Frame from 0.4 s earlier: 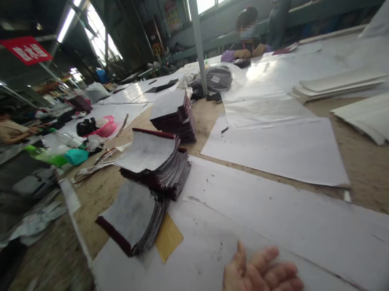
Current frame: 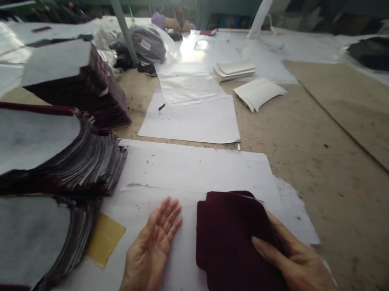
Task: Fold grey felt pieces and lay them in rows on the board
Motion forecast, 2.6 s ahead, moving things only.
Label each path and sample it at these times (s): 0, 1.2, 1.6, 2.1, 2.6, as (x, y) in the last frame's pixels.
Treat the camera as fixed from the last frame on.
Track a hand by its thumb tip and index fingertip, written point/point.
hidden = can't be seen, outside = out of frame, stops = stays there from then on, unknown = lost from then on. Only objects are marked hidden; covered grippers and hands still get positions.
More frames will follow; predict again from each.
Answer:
stack of grey felt pieces with maroon backing: (237, 241) (234, 262) (243, 271) (256, 285) outside
left hand: (151, 211)/(168, 198) (218, 254)/(213, 248) unknown
right hand: (257, 234)/(255, 210) (262, 262)/(254, 238) unknown

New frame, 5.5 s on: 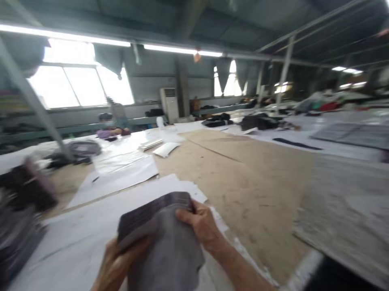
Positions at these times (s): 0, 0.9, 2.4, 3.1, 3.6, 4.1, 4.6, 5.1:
stack of grey felt pieces with maroon backing: (163, 241) (158, 260) (156, 273) (157, 266) (160, 268) (161, 277) outside outside
right hand: (171, 213)/(170, 207) (168, 226)/(169, 209) (168, 223)/(169, 216) (166, 228)/(169, 214) (168, 226)/(171, 213) (167, 225)/(170, 215) (165, 248)/(173, 214) outside/(162, 248)

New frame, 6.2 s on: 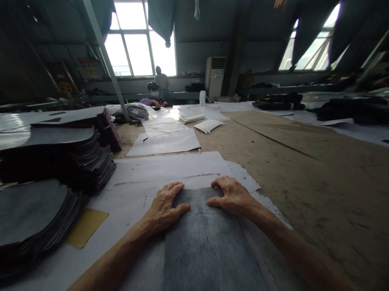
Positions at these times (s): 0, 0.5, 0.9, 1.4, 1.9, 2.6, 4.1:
stack of grey felt pieces with maroon backing: (205, 239) (205, 228) (204, 224) (200, 224) (200, 224) (199, 213) (196, 229)
left hand: (188, 203)/(185, 184) (186, 195)/(185, 188) (182, 191)/(184, 185) (182, 191)/(184, 185) (185, 194)/(184, 183) (187, 192)/(185, 183) (177, 192)/(176, 182)
right hand: (209, 199)/(212, 187) (212, 192)/(219, 189) (212, 193)/(210, 186) (211, 197)/(208, 188) (210, 196)/(207, 190) (208, 190)/(206, 179) (182, 213)/(183, 187)

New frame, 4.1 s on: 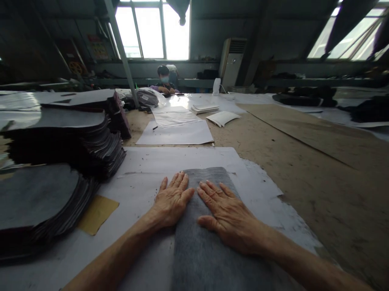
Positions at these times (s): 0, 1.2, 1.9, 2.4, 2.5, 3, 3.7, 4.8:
stack of grey felt pieces with maroon backing: (210, 230) (220, 238) (228, 244) (228, 244) (226, 243) (221, 226) (211, 232) (211, 239)
left hand: (190, 188)/(188, 177) (186, 191)/(189, 178) (206, 273)/(204, 224) (205, 274)/(205, 224) (204, 270)/(203, 224) (188, 205)/(177, 185) (197, 197)/(190, 183) (189, 199)/(197, 201)
right hand: (198, 213)/(197, 184) outside (238, 209)/(238, 192) (234, 191)/(239, 199) (234, 191)/(235, 199) (232, 209)/(225, 184) (223, 220)/(220, 188) (217, 276)/(206, 271)

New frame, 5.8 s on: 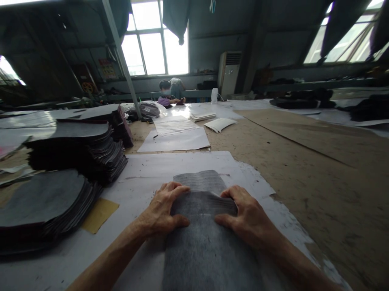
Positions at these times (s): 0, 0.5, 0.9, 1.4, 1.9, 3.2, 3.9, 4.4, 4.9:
stack of grey felt pieces with maroon backing: (205, 238) (211, 229) (212, 229) (209, 229) (209, 232) (211, 207) (212, 209) (208, 214) (207, 207)
left hand: (187, 220)/(191, 190) (189, 201)/(194, 195) (187, 198)/(190, 185) (190, 204)/(191, 191) (192, 199)/(198, 196) (198, 204)/(199, 203) (199, 204)/(197, 205) (199, 204)/(196, 203) (193, 201)/(189, 196)
right hand: (221, 214)/(222, 200) (227, 200)/(235, 188) (231, 210)/(224, 198) (227, 212)/(222, 199) (227, 212)/(223, 196) (230, 206)/(222, 188) (233, 205)/(227, 190) (232, 198)/(238, 176) (234, 194)/(235, 197)

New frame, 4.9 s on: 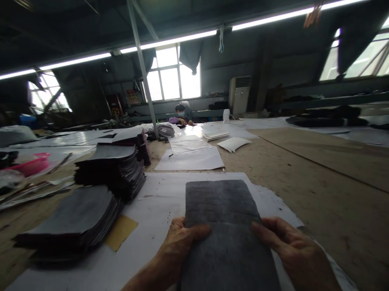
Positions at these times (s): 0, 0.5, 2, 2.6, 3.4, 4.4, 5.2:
stack of grey felt pieces with maroon backing: (225, 234) (225, 241) (226, 238) (227, 244) (230, 226) (231, 240) outside
left hand: (211, 227)/(206, 221) (210, 226)/(204, 222) (215, 227)/(213, 231) (211, 225)/(205, 223) (215, 228)/(212, 219) (219, 237)/(216, 227) outside/(178, 281)
right hand: (253, 222)/(254, 227) (256, 223)/(262, 234) (260, 224)/(267, 237) (260, 224)/(267, 237) (263, 235)/(258, 200) (263, 225)/(260, 200) outside

